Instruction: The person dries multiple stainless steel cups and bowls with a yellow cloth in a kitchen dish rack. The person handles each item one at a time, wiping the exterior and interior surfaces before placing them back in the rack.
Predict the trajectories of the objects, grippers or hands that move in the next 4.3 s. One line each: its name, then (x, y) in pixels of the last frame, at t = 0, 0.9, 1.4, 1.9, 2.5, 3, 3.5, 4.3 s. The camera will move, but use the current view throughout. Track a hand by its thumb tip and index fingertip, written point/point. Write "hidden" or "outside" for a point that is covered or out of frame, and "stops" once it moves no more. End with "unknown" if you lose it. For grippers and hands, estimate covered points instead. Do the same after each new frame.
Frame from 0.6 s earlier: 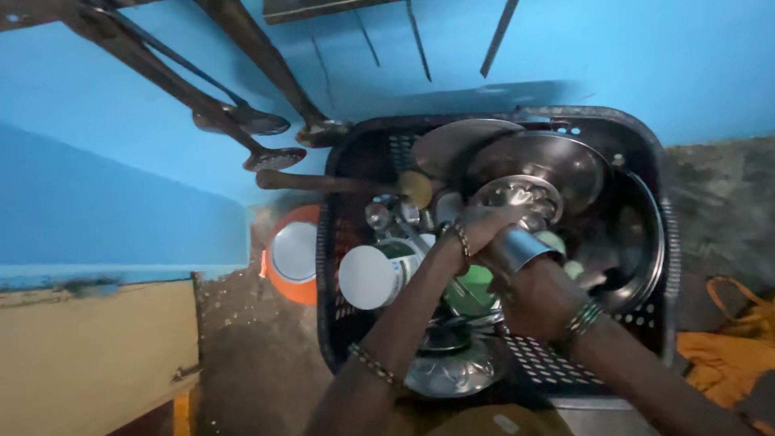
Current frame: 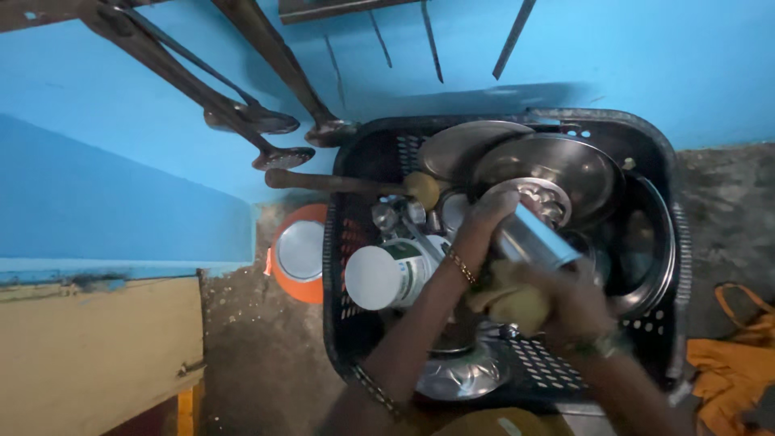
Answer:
stainless steel cup: (533, 240) (521, 258) (474, 207) (525, 225) (496, 273) (479, 275) (469, 225) (465, 212)
yellow cloth: (515, 300) (482, 302) (526, 246) (518, 264) (513, 316) (512, 349) (509, 326) (509, 326)
left hand: (506, 197)/(523, 204) (518, 221)/(511, 216) (440, 177)/(478, 187) (486, 195)/(482, 191) (499, 233)/(493, 249) (507, 294)/(498, 290) (478, 247)/(477, 249) (472, 247)/(477, 232)
right hand: (492, 292)/(497, 256) (502, 295)/(493, 259) (550, 270)/(552, 230) (507, 262)/(558, 199) (492, 309)/(495, 253) (506, 307)/(514, 301) (483, 276)/(490, 241) (505, 246)/(510, 225)

